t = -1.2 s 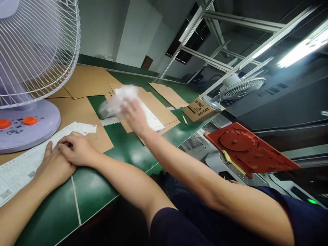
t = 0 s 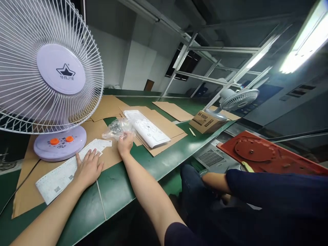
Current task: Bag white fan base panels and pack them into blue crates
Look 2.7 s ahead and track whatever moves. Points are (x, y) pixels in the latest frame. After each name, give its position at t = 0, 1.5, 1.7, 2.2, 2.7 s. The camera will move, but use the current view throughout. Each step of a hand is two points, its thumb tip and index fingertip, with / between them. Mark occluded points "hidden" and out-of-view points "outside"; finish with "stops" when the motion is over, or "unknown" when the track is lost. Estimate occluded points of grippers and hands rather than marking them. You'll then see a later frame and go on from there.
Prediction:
white fan base panel: (146, 128) (145, 129) (144, 129) (142, 128) (149, 138)
clear plastic bag: (120, 129) (121, 154) (121, 151) (120, 149) (118, 149)
left hand: (101, 161)/(100, 154) (106, 167)/(113, 160) (108, 171)/(114, 166) (110, 170)/(114, 166) (108, 168)/(112, 163)
right hand: (122, 137)/(122, 135) (165, 137)/(160, 138) (162, 131)/(156, 131) (149, 132)/(150, 128) (161, 150)/(163, 137)

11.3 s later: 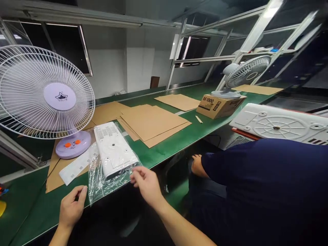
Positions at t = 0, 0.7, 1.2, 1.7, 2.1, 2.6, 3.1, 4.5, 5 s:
brown cardboard sheet: (153, 121) (149, 120) (154, 119) (143, 131) (126, 145) (41, 164) hidden hidden hidden
left hand: (84, 189)/(85, 190) (87, 188)/(87, 192) (88, 191)/(89, 193) (114, 166)/(120, 156) (90, 183)/(91, 169) outside unknown
right hand: (132, 168)/(131, 168) (140, 142)/(144, 139) (142, 134)/(144, 137) (168, 197)/(161, 187) (155, 215)/(151, 196) unknown

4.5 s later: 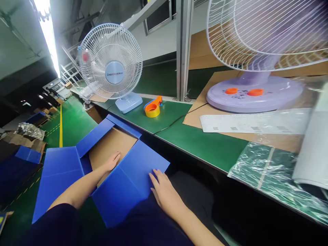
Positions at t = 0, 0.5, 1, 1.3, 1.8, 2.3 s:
white fan base panel: (316, 147) (316, 147) outside outside hidden hidden
clear plastic bag: (287, 164) (287, 164) outside outside outside hidden
brown cardboard sheet: (110, 150) (115, 146) (127, 151) stops
left hand: (120, 155)/(120, 153) (130, 142)/(130, 144) (152, 146)/(151, 145) (152, 146)/(152, 146) (156, 145)/(155, 144) (212, 130)/(208, 125)
right hand: (153, 186)/(148, 174) outside outside outside unknown

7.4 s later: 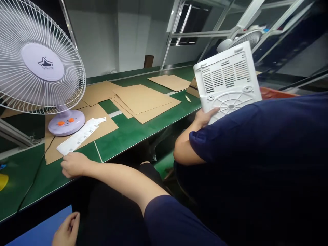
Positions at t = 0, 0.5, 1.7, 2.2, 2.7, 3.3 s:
white fan base panel: (229, 89) (229, 89) (229, 89) (137, 105) (135, 106) (136, 124)
clear plastic bag: hidden hidden hidden hidden (130, 113) (121, 135)
right hand: (62, 169)/(67, 168) (67, 166)/(70, 165) (124, 128)/(129, 122) (144, 110)/(144, 107) (147, 110)/(145, 105) (148, 132)/(148, 127)

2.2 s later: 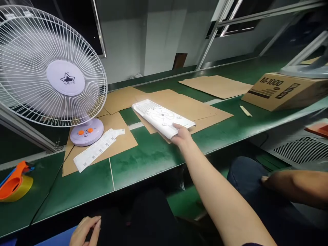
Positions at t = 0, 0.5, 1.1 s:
white fan base panel: (162, 118) (159, 121) (159, 148)
clear plastic bag: hidden (152, 128) (138, 158)
right hand: (171, 124)/(171, 120) (176, 127)/(174, 120) (176, 163)/(176, 153)

